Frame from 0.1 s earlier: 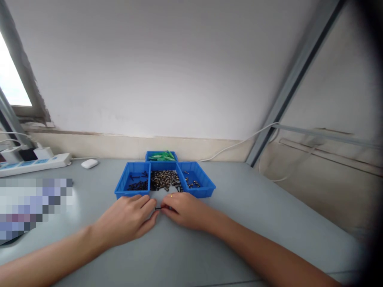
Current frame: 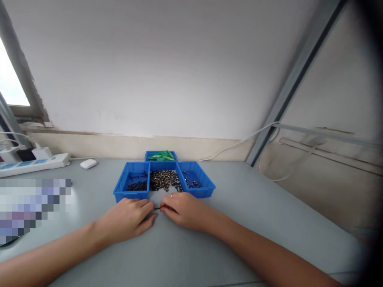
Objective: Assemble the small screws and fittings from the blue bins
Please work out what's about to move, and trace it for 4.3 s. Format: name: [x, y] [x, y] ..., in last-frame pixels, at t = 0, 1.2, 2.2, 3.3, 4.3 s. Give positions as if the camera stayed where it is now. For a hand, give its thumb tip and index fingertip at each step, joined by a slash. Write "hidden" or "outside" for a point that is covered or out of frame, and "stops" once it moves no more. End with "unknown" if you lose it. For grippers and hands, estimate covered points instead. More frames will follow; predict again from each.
left hand: [153, 215]/[148, 218] [153, 212]/[151, 216] [152, 210]/[151, 215] [157, 215]/[156, 215] [156, 215]/[154, 217]
right hand: [163, 210]/[164, 212] [165, 211]/[166, 211] [165, 213]/[166, 214] [163, 213]/[167, 216] [162, 218]/[170, 218]

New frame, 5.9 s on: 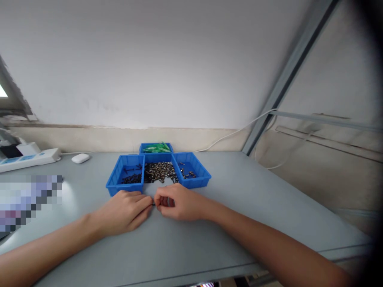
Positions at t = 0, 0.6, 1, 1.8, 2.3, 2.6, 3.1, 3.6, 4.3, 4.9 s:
right hand: [162, 210]/[159, 211] [162, 220]/[155, 218] [161, 225]/[157, 224] [159, 225]/[158, 227] [157, 220]/[157, 227] [158, 227]/[156, 228] [159, 225]/[154, 232] [159, 227]/[160, 230] [153, 226]/[167, 228] [156, 225]/[157, 221]

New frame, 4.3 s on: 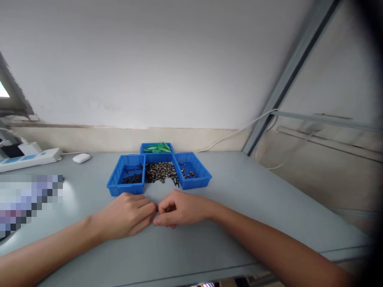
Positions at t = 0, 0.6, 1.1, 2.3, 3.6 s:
left hand: [156, 214]/[149, 220] [152, 211]/[146, 216] [149, 204]/[144, 211] [153, 209]/[149, 212] [150, 206]/[146, 213]
right hand: [154, 226]/[167, 228] [157, 225]/[158, 221] [159, 207]/[159, 201] [156, 202]/[159, 202] [164, 207]/[162, 207]

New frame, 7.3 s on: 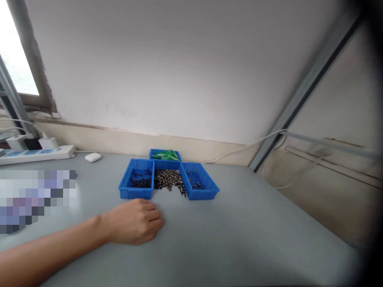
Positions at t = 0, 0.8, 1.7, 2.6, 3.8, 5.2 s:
left hand: [159, 226]/[152, 231] [157, 227]/[151, 231] [156, 222]/[150, 227] [159, 211]/[155, 212] stops

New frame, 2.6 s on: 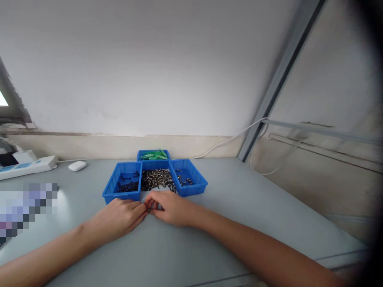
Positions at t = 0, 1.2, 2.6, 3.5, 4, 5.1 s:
right hand: [154, 211]/[145, 207] [150, 208]/[151, 212] stops

